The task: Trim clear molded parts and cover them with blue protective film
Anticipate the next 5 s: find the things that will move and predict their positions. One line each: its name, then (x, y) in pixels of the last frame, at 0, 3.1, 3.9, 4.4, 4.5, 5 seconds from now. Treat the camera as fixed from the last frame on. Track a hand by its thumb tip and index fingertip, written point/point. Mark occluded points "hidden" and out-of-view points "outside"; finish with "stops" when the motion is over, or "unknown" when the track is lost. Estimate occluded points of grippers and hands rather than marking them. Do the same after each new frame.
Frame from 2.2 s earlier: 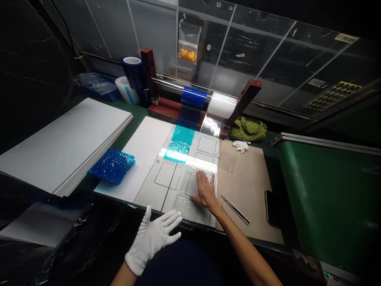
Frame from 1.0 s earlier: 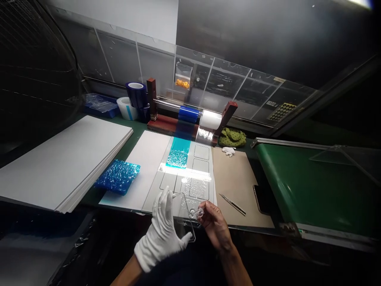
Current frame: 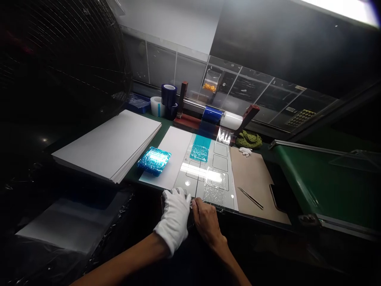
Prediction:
craft knife: (251, 199) (259, 205) (253, 206) (257, 204) (257, 205) (276, 215)
clear molded plate: (179, 210) (245, 198) (242, 199) (239, 200) stops
left hand: (184, 222)/(185, 197) (252, 200)/(258, 178) (251, 218)/(256, 179) (257, 217)/(257, 180) (258, 218)/(258, 180) (252, 214)/(257, 177)
right hand: (194, 201)/(193, 208) (264, 218)/(258, 208) (261, 225)/(252, 208) (259, 212)/(260, 210) (260, 212)/(260, 211) (269, 220)/(275, 217)

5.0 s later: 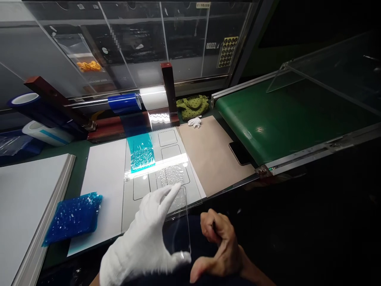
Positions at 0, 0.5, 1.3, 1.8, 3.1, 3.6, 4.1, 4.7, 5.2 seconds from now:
craft knife: (214, 228) (222, 170) stops
clear molded plate: (177, 222) (158, 197) (149, 200) (148, 221) (166, 155) stops
blue-filmed molded plate: (142, 159) (142, 159) (142, 159) (142, 159) hidden (138, 169) (131, 208) (130, 222) (131, 218)
blue protective film roll: (124, 103) (124, 103) (124, 103) (124, 103) (124, 103) (119, 102) (105, 105) (106, 108) (119, 105)
left hand: (183, 254)/(178, 187) (176, 201)/(150, 174) (164, 191)/(131, 185) (159, 214)/(129, 217) unknown
right hand: outside/(210, 239) (212, 171)/(211, 161) (179, 179)/(179, 153) (174, 162)/(169, 140) unknown

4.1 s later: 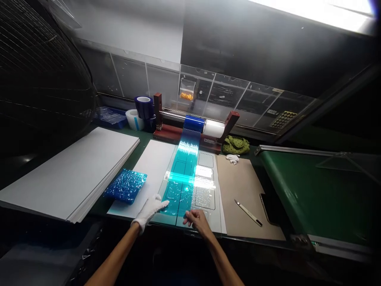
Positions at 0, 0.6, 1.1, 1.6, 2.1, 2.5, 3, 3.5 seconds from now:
craft knife: (248, 213) (248, 213) (249, 212) (215, 212) (205, 205) (231, 213) (245, 236) (238, 246)
clear molded plate: (202, 218) (202, 218) (202, 218) (202, 218) (202, 218) (202, 218) (194, 203) (177, 177)
blue-filmed molded plate: (177, 202) (168, 212) stops
left hand: (171, 200)/(161, 202) (157, 222)/(144, 232) (154, 221)/(151, 217) (179, 218)/(188, 207) (183, 225)/(186, 211) (188, 234)/(190, 214) (198, 208)/(197, 209) (177, 175)/(173, 175)
right hand: (186, 210)/(186, 221) (173, 233)/(173, 246) (241, 209)/(241, 205) (209, 205)/(206, 205) (199, 202)/(197, 206) (222, 209)/(221, 214) (237, 225)/(234, 225) (231, 234)/(229, 234)

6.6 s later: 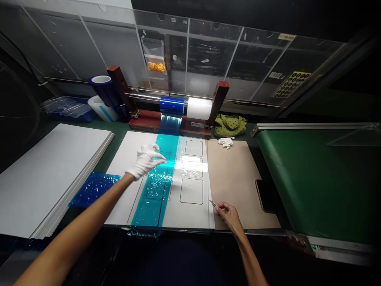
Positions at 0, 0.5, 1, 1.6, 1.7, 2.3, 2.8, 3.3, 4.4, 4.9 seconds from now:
craft knife: (221, 211) (224, 216) (207, 210) (159, 198) (158, 197) (188, 204) (160, 200) (156, 195) (183, 192) (160, 171)
blue-filmed molded plate: (148, 215) (148, 215) (148, 215) (148, 215) (148, 215) (148, 215) (147, 220) (133, 232) (91, 191) (94, 192)
left hand: (167, 161)/(165, 162) (163, 152)/(158, 150) (139, 154)/(137, 152) (132, 228)/(135, 237) (131, 228)/(136, 235) (129, 231)/(135, 231) (129, 230)/(131, 239) (104, 247)/(109, 251) (97, 196)/(95, 192) (148, 189)/(147, 180)
right hand: (216, 207)/(216, 210) (220, 213)/(220, 214) (203, 208)/(201, 206) (146, 197)/(145, 199) (146, 197)/(145, 200) (181, 201)/(179, 205) (155, 199)/(152, 198) (149, 195)/(147, 193) (175, 187)/(175, 187) (153, 170)/(153, 172)

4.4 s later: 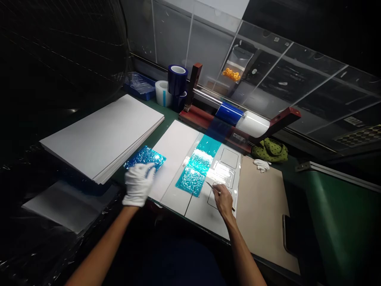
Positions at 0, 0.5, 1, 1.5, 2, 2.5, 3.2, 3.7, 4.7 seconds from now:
craft knife: (220, 196) (199, 167) (224, 182) (210, 201) (218, 208) (219, 213) (226, 214) (241, 206) (262, 216)
clear molded plate: (223, 174) (223, 174) (223, 174) (223, 174) (223, 174) (223, 174) (223, 174) (223, 174) (222, 198)
clear molded plate: (191, 181) (191, 181) (191, 181) (191, 181) (185, 185) (147, 161) (145, 159) stops
left hand: (155, 168)/(151, 163) (185, 179)/(185, 170) (188, 179)/(185, 170) (187, 195)/(188, 192) (178, 189)/(179, 194) (141, 174)/(139, 169) (139, 176)/(129, 185) (223, 189)/(222, 172) (219, 198)/(230, 199)
right hand: (215, 188)/(212, 188) (194, 163)/(191, 165) (220, 180)/(216, 182) (208, 199)/(206, 197) (216, 207)/(213, 204) (215, 209)/(212, 206) (225, 210)/(224, 207) (241, 200)/(238, 198) (266, 213)/(263, 209)

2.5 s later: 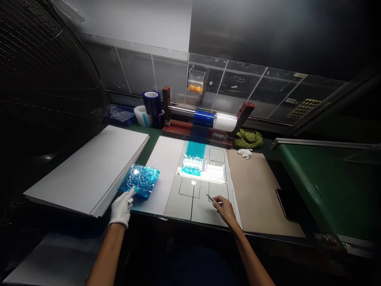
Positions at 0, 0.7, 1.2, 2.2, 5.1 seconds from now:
craft knife: (220, 206) (227, 205) (238, 195) (258, 197) (261, 201)
clear molded plate: (214, 171) (214, 171) (214, 171) (220, 192) hidden
left hand: (138, 192)/(135, 189) (137, 194)/(129, 206) (217, 183)/(212, 169) (216, 192)/(225, 190) unknown
right hand: (214, 202)/(212, 202) (224, 201)/(222, 199) (235, 188)/(233, 187) (259, 192)/(256, 189) outside/(377, 176)

